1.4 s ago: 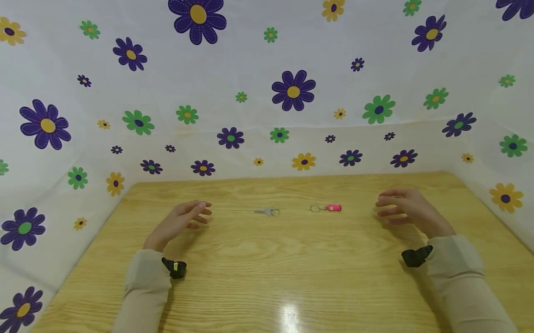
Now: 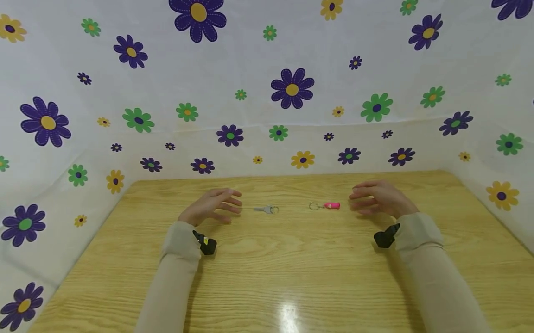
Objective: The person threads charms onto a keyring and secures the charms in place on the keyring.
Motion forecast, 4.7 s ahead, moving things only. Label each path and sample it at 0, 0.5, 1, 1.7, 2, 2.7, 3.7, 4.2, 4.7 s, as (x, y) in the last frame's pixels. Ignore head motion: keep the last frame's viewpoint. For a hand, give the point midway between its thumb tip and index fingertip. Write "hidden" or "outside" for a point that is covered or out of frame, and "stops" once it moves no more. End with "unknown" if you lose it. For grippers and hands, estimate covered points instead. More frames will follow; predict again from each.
left hand: (241, 192) (242, 192) (253, 189) (260, 198) (262, 199) (264, 205) (263, 207) (267, 207) (269, 204)
right hand: (352, 190) (345, 187) (336, 186) (331, 196) (331, 197) (330, 202) stops

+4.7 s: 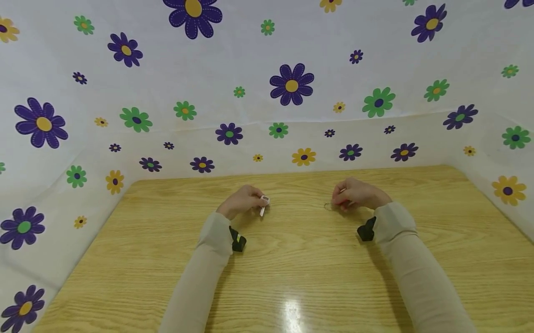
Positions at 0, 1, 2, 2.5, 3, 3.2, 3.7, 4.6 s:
silver key with small ring: (264, 204) (262, 211) (265, 209) (267, 212) (271, 218) (270, 220) (274, 219) (279, 215)
pink charm with keyring: (339, 203) (341, 204) (339, 205) (335, 209) (334, 213) (330, 214) (323, 217) (314, 219)
left hand: (270, 202) (269, 204) (272, 201) (273, 202) (276, 208) (276, 210) (278, 214) (283, 209)
right hand: (331, 202) (329, 203) (329, 199) (327, 204) (323, 206) (319, 207) (315, 210) (309, 213)

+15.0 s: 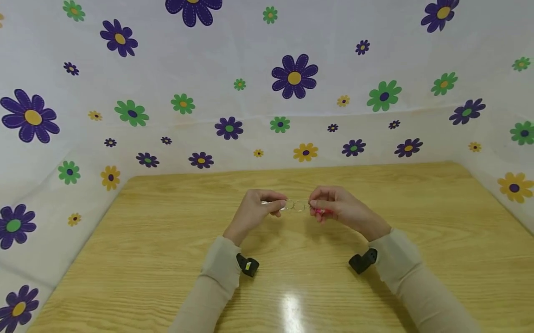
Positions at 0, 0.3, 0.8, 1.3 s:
silver key with small ring: (279, 205) (280, 201) (283, 192) (285, 191)
pink charm with keyring: (316, 210) (317, 203) (323, 191) (323, 190)
left hand: (289, 200) (286, 198) (279, 190) (277, 187)
right hand: (310, 204) (316, 200) (326, 190) (327, 187)

